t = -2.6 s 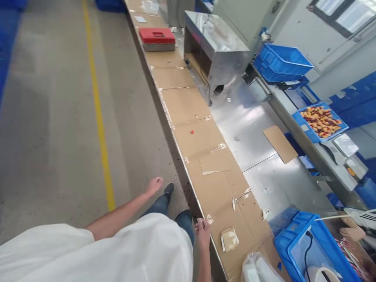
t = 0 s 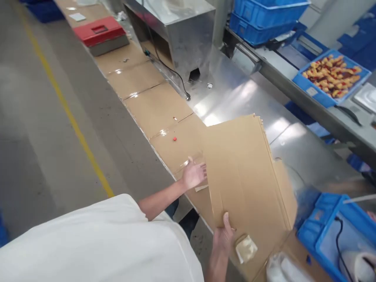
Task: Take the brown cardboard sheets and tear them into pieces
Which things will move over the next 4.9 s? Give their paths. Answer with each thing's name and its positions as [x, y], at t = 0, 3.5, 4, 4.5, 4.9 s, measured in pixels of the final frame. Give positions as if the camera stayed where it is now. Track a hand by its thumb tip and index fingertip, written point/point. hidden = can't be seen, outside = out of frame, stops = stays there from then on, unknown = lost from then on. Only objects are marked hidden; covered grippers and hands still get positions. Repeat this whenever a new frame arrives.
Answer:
right hand: [225, 209]/[229, 202] outside outside outside outside

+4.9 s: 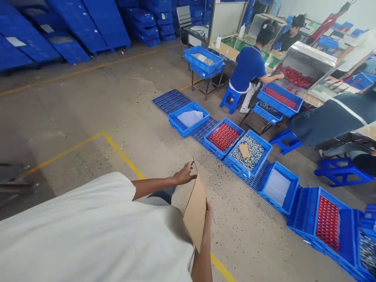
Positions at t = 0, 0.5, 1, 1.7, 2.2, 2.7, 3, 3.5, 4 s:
large brown cardboard sheet: [194, 208] [187, 150] [159, 101] [137, 77] [132, 53] [139, 37] [156, 36] [173, 34] [186, 28]
left hand: [196, 176]/[194, 162] [180, 136]/[181, 138] [157, 95]/[160, 105] [128, 63]/[132, 69] [125, 35]/[129, 46] [136, 21]/[138, 29] [153, 21]/[154, 28] [173, 22]/[173, 27] [185, 22]/[184, 27]

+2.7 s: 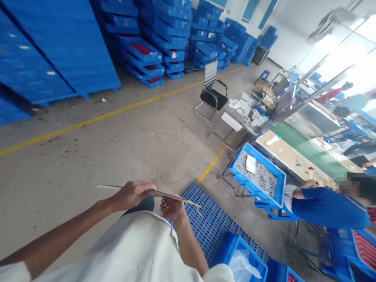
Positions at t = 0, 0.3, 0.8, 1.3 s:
large brown cardboard sheet: [154, 194] [183, 160] [209, 140] [228, 126]
left hand: [153, 189]/[154, 193] [186, 149]/[183, 155] [214, 130]/[212, 134] [229, 120]/[224, 123]
right hand: [169, 195]/[164, 197] [189, 167]/[186, 169] [207, 150]/[207, 148] unknown

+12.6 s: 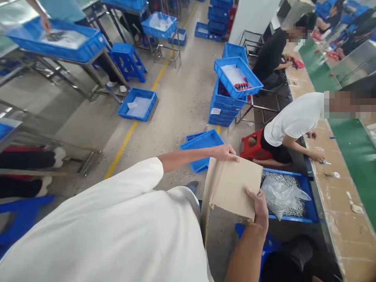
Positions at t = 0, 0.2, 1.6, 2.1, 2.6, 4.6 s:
large brown cardboard sheet: [229, 190] [262, 175] [250, 133] [245, 132] [228, 135] [233, 150]
small brown cardboard piece: hidden hidden [281, 140] [279, 140] [276, 139] [319, 147]
left hand: [242, 162]/[225, 155] [267, 148]/[249, 149] [277, 116]/[272, 121] [274, 115]/[270, 120] [253, 114]/[252, 114] [239, 129]/[235, 130]
right hand: [250, 188]/[248, 185] [277, 176]/[274, 175] [276, 122]/[276, 127] [272, 127]/[269, 129] [271, 129]/[270, 132] [323, 164]/[320, 162]

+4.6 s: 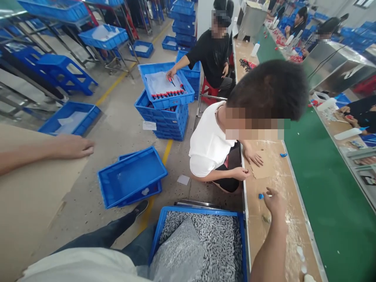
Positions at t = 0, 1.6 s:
large brown cardboard sheet: [35, 192] outside
left hand: [93, 149]/[84, 151] outside
right hand: [264, 192]/[264, 188] outside

